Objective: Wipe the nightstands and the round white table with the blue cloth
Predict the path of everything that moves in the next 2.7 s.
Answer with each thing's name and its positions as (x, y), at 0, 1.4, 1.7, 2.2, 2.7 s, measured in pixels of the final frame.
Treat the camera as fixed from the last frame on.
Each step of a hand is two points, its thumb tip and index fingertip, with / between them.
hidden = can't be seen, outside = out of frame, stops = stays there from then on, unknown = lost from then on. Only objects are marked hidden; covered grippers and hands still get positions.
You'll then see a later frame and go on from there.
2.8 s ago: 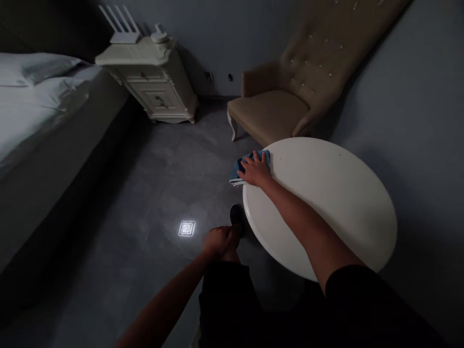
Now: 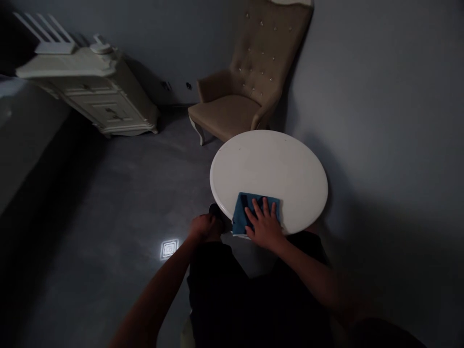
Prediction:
folded blue cloth: (257, 215) (221, 197) (297, 192) (252, 194) (239, 186)
right hand: (245, 228)/(244, 208) (210, 207)/(212, 190) (290, 199)/(291, 186) (236, 204)/(239, 186) (227, 193)/(228, 178)

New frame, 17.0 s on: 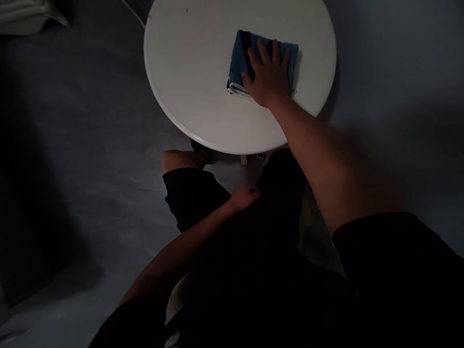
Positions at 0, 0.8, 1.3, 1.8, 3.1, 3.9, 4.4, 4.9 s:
folded blue cloth: (262, 65) (261, 65) (263, 64) (262, 64) (261, 66) (262, 66) (256, 121) (247, 25)
left hand: (258, 195)/(262, 198) (263, 196)/(263, 198) (261, 198)/(263, 200) (260, 199)/(260, 201) (263, 199)/(264, 196) (260, 197)/(258, 196) (259, 198)/(261, 199) (253, 189)/(253, 192)
right hand: (237, 77)/(240, 54) (239, 74)/(244, 53) (239, 72)/(246, 52) (242, 76)/(248, 49) (239, 75)/(245, 50) (237, 74)/(239, 51) (242, 135)/(240, 109) (231, 39)/(235, 14)

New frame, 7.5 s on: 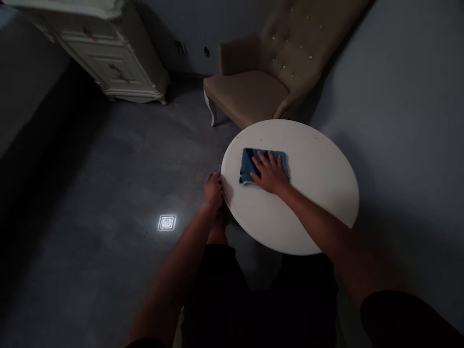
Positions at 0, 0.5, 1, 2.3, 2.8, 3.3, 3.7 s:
folded blue cloth: (264, 166) (265, 127) (256, 191) (235, 180) (335, 212) (331, 205) (330, 204)
left hand: (218, 173)/(222, 176) (218, 163)/(225, 169) unknown
right hand: (251, 173)/(252, 158) (248, 127)/(255, 118) (241, 200)/(241, 180) (223, 194)/(220, 176) (319, 218)/(320, 200) (314, 207)/(321, 191) (311, 204)/(318, 187)

